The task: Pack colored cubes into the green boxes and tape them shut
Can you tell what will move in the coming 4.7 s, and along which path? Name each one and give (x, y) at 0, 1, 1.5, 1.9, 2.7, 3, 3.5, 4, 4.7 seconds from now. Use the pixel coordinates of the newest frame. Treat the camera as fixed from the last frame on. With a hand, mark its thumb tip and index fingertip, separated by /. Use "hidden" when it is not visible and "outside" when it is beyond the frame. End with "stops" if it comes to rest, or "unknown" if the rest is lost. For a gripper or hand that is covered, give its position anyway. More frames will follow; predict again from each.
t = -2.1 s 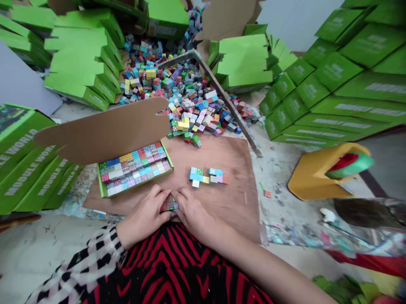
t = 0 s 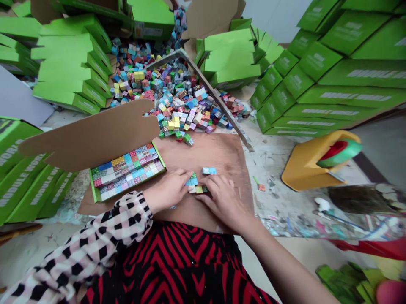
blue and green cube block: (192, 180) (191, 186) (184, 194) (179, 201) (179, 202) (180, 200) hidden hidden (181, 200)
yellow and dark cube strip: (202, 189) (215, 197) (217, 197) (219, 196) (208, 199) (199, 201) (202, 199) (203, 203) (205, 204)
white cube: (192, 189) (208, 195) hidden hidden (201, 192) (194, 191) (196, 195) (195, 189) (192, 183)
left hand: (190, 186)/(195, 173) (192, 193)/(197, 179) (165, 208)/(168, 188) (165, 208)/(170, 196) (173, 208)/(175, 195) (180, 207)/(181, 192) (198, 194)/(198, 192) (194, 190)/(197, 188) (179, 190)/(186, 183)
right hand: (199, 193)/(199, 184) (207, 199)/(211, 187) (191, 196)/(181, 188) (186, 205)/(176, 196) (208, 202)/(205, 194) (197, 203)/(196, 199) (202, 201)/(197, 196) (206, 206)/(200, 204) (200, 204)/(198, 200)

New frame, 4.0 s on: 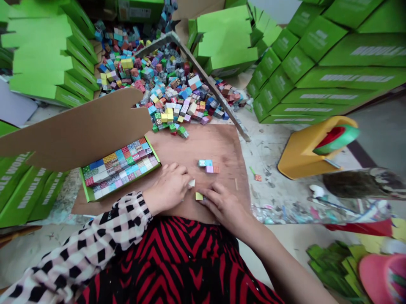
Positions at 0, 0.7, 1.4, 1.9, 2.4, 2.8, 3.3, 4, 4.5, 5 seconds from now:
red and gray patterned cube block: hidden hidden (164, 201) (155, 199) (149, 196) (112, 180) (109, 186) (105, 186) stops
blue and green cube block: hidden (177, 196) (175, 198) (175, 198) (164, 193) (125, 175) (121, 180) stops
yellow and dark cube strip: (200, 197) (201, 197) (185, 196) (184, 199) hidden hidden hidden hidden hidden hidden
blue, purple and orange cube block: (209, 165) (209, 165) (209, 165) (209, 165) (209, 165) (209, 165) (209, 165) (209, 165) (208, 166) (200, 172)
left hand: (190, 184)/(193, 182) (174, 185)/(182, 177) (164, 205)/(169, 190) (149, 206)/(155, 188) (141, 202)/(148, 187) (107, 189)/(107, 179) (106, 190)/(106, 175) (102, 190)/(96, 179) (109, 193)/(103, 173) (188, 182)/(195, 177)
right hand: (202, 199)/(196, 197) (196, 197)/(194, 194) (187, 202)/(178, 191) (182, 204)/(177, 194) (166, 197)/(160, 189) (132, 177)/(124, 171) (126, 185)/(119, 174) (131, 186)/(118, 179) (208, 171)/(207, 153) (202, 177)/(197, 165)

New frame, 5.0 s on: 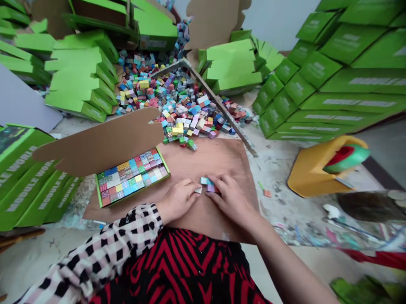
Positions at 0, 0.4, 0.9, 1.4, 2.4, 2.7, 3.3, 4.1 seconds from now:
white cube: (198, 190) (199, 190) (195, 195) (191, 198) (191, 197) (192, 198) (189, 198) hidden
blue, purple and orange cube block: (209, 184) (207, 189) (203, 195) (200, 196) (200, 195) (201, 196) (196, 195) (192, 195)
green cube: (191, 144) (191, 144) (191, 144) (191, 143) (194, 153) (194, 153) (204, 167) (204, 167)
left hand: (197, 194)/(203, 189) (201, 196)/(204, 174) (199, 200)/(202, 191) (197, 203)/(199, 191) (196, 203)/(200, 187) (199, 204)/(202, 188) (190, 203)/(199, 183) (185, 198)/(191, 183)
right hand: (210, 190)/(206, 177) (213, 197)/(209, 175) (211, 208)/(198, 185) (189, 146)/(190, 142) (208, 181)/(200, 179) (198, 161)/(194, 152) (202, 196)/(195, 180) (191, 200)/(184, 185)

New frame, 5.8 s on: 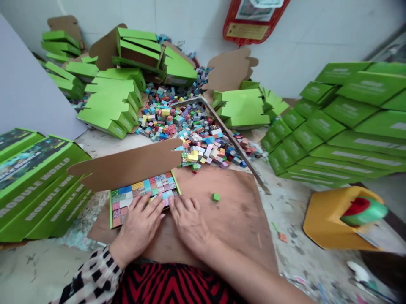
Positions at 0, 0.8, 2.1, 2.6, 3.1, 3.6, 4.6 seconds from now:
gray patterned cube: hidden hidden hidden hidden (208, 152) (207, 153) (199, 200)
right hand: (178, 212)/(169, 199) (219, 133)/(212, 131) (214, 156)/(211, 148) (206, 157)/(206, 148) (206, 157)/(207, 148) (206, 157)/(203, 148) (201, 202)/(195, 196)

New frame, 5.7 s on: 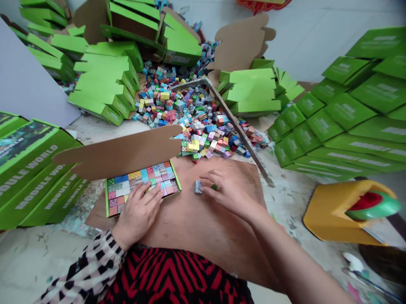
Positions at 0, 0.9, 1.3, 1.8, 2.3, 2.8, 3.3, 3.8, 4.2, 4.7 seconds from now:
green cube: (214, 187) (214, 187) (214, 187) (214, 187) (214, 187) (214, 187) (216, 187) (204, 190) (198, 183) (173, 182)
gray patterned cube: (198, 190) (175, 189) (174, 187) (183, 185) (196, 200) (195, 210) (194, 222) stops
gray-blue patterned cube: (198, 183) (173, 182) (176, 181) (181, 180) (200, 192) (218, 204) (223, 190) (210, 193) (200, 190) (175, 189)
left hand: (158, 201)/(164, 193) (158, 202)/(164, 193) (158, 202)/(164, 193) (158, 202)/(163, 193) (170, 210)/(180, 203) (193, 225)/(195, 226) (175, 216)/(187, 211) (166, 198)/(173, 190) stops
right hand: (202, 186)/(198, 181) (177, 190)/(170, 180) (179, 187)/(172, 186) (186, 186)/(178, 179) (203, 198)/(195, 196) (219, 206)/(216, 203) (220, 192)/(215, 186) (210, 193)/(201, 192) (202, 190)/(197, 186) (181, 185)/(177, 184)

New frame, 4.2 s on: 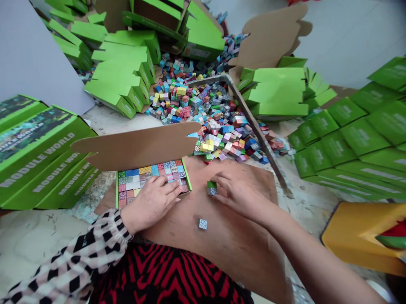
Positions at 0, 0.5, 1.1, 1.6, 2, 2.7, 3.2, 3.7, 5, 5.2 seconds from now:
green cube: (211, 185) (185, 181) (184, 181) (183, 180) (184, 180) (184, 182) (184, 181) (185, 182) hidden hidden
gray-blue patterned cube: (212, 192) (187, 188) (186, 188) (185, 188) (186, 186) (186, 188) (186, 186) hidden hidden hidden
left hand: (179, 196)/(182, 190) (178, 196)/(182, 190) (177, 196)/(180, 189) (177, 197)/(181, 188) (176, 196)/(182, 185) (175, 197)/(180, 188) (176, 197)/(178, 191) (178, 196)/(178, 193) (177, 198)/(180, 190) (152, 207)/(162, 193)
right hand: (215, 192)/(209, 187) (193, 185)/(188, 183) (190, 180)/(184, 186) (192, 186)/(190, 183) (194, 187)/(188, 182) (189, 189)/(188, 182) (191, 187)/(190, 180) (192, 187)/(190, 181) (181, 201)/(180, 180) (179, 199)/(178, 177)

